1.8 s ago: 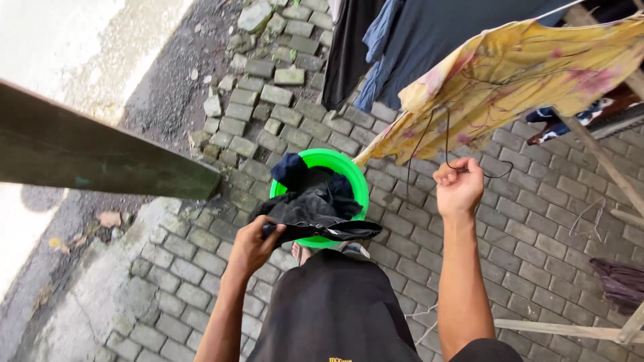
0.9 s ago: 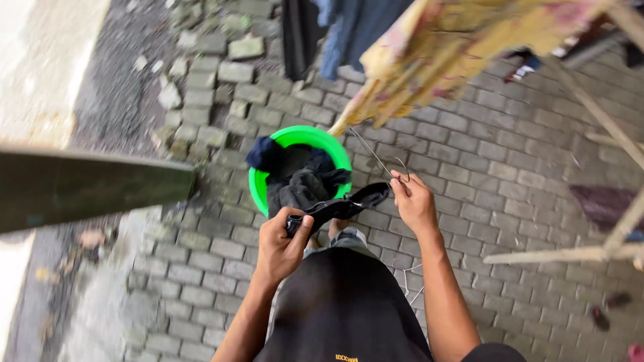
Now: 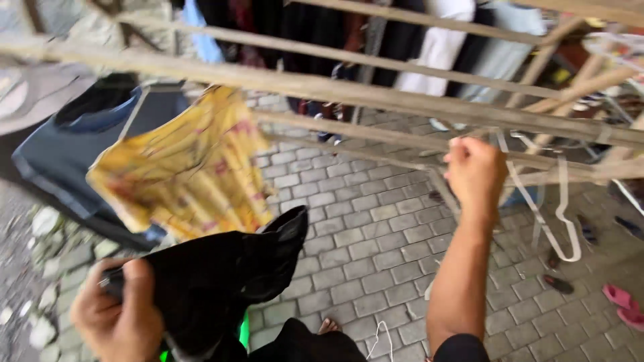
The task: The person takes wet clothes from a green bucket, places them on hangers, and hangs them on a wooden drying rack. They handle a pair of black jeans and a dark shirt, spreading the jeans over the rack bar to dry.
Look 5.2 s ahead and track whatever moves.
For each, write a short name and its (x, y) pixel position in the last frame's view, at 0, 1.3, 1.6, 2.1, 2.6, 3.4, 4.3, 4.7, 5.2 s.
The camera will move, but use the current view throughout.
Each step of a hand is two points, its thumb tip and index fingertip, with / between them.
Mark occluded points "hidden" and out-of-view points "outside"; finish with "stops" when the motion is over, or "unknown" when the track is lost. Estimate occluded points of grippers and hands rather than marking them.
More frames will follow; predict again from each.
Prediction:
black jeans: (216, 282) (265, 207) (272, 105) outside outside (337, 13) outside outside outside
black wire hanger: (478, 151) (454, 129) stops
left hand: (134, 261)/(146, 273) (223, 208)/(164, 148) (135, 33)/outside outside outside outside outside outside (243, 67)/(234, 66)
right hand: (456, 141)/(446, 158) (314, 168)/(319, 151) outside outside unknown

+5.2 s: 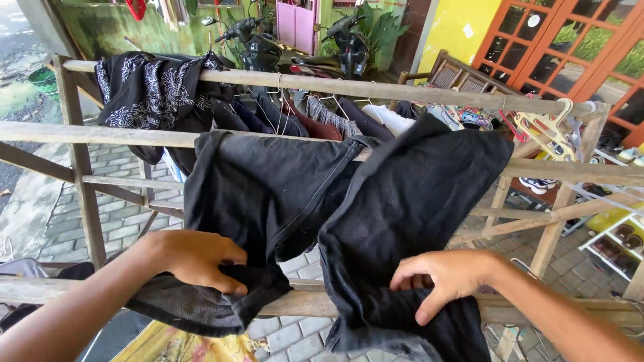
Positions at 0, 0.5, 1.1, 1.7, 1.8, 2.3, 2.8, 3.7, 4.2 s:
black jeans: (337, 196) (337, 177) (342, 183) (333, 188) (334, 186) (330, 183) (341, 178) (333, 169) (310, 177)
left hand: (241, 289)/(228, 279) (254, 206)/(257, 193) (219, 151)/(203, 136) (201, 121)/(177, 129) (206, 132)/(174, 128) (182, 90)/(155, 92) (200, 213)/(185, 206) (180, 193)/(185, 181) (161, 182)/(168, 173)
right hand: (421, 323)/(393, 291) (439, 224)/(436, 217) (474, 149)/(505, 144) (504, 148)/(511, 156) (501, 155)/(515, 159) (524, 164)/(538, 157) (287, 227)/(272, 222) (260, 215)/(264, 205) (249, 137)/(261, 114)

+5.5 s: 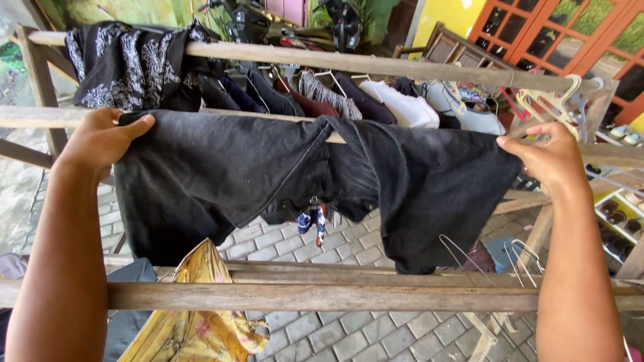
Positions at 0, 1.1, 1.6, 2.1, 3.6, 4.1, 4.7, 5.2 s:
black jeans: (322, 166) (326, 169) (338, 168) (318, 164) (319, 162) (319, 168) stops
left hand: (152, 113)/(134, 132) (302, 174)/(278, 139) (323, 120)/(331, 112) (317, 146)/(306, 114) (167, 80)/(145, 82) (148, 120)/(127, 131) (138, 118)/(117, 126) (149, 127)/(138, 111)
right hand: (501, 139)/(527, 134) (485, 134)/(504, 153) (503, 127)/(509, 144) (455, 144)/(465, 116) (487, 121)/(500, 139) (486, 148)/(501, 153) (486, 136)/(498, 141) (487, 163)/(502, 158)

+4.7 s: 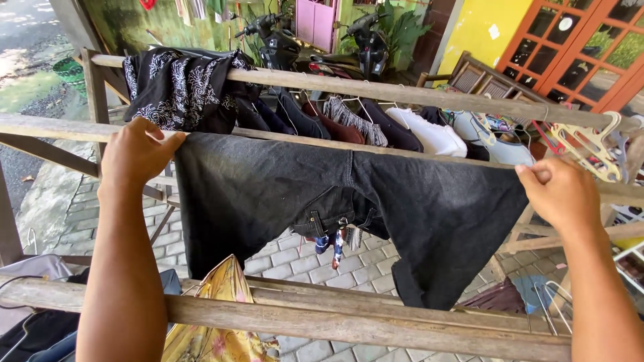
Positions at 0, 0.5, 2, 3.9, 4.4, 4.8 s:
black jeans: (347, 191) (350, 189) (353, 194) (389, 224) stops
left hand: (182, 135)/(163, 141) (192, 144)/(182, 129) (350, 143)/(320, 150) unknown
right hand: (520, 167)/(533, 172) (521, 194)/(537, 190) (393, 163)/(421, 181) outside outside outside

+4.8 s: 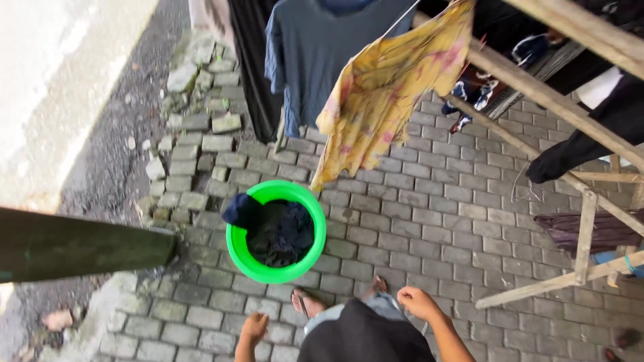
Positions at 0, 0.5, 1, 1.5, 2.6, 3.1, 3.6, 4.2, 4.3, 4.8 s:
black wire hanger: hidden hidden outside outside (350, 282) hidden hidden (316, 230) (317, 230) (309, 229)
left hand: (270, 309)/(269, 318) (387, 232)/(383, 231) outside outside (279, 273)/(280, 270) (275, 276)/(266, 291) (277, 247)/(274, 250) (279, 219)/(265, 210) (283, 228)/(269, 215) (294, 256)/(292, 259)
right hand: (400, 296)/(397, 301) (521, 259)/(510, 254) outside outside (380, 287)/(380, 280) (339, 286)/(343, 279) (323, 264)/(330, 252) (316, 252)/(315, 252) (316, 254)/(316, 253) (308, 249)/(308, 247)

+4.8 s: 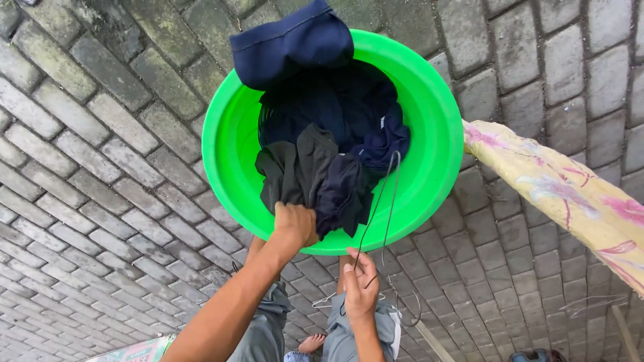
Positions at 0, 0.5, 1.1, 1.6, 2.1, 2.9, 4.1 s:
black wire hanger: (382, 226) (388, 223) (370, 220) (371, 197) (380, 179) (359, 169) (368, 325)
dark grey-brown garment: (300, 176) (292, 168) (326, 232) (234, 256) (234, 256) (244, 301) hidden
navy blue garment: (307, 75) (307, 75) (314, 126) (309, 138) (301, 114) stops
left hand: (318, 224)/(311, 215) (343, 166)/(351, 144) (312, 259)/(303, 238) (322, 249)/(317, 223) (318, 217)/(307, 184) (316, 255)/(312, 247) outside/(254, 355)
right hand: (349, 267)/(352, 253) (355, 264)/(358, 250) (341, 267)/(346, 254) (337, 243)/(353, 228) (343, 226)/(352, 213) (330, 220)/(347, 208) outside

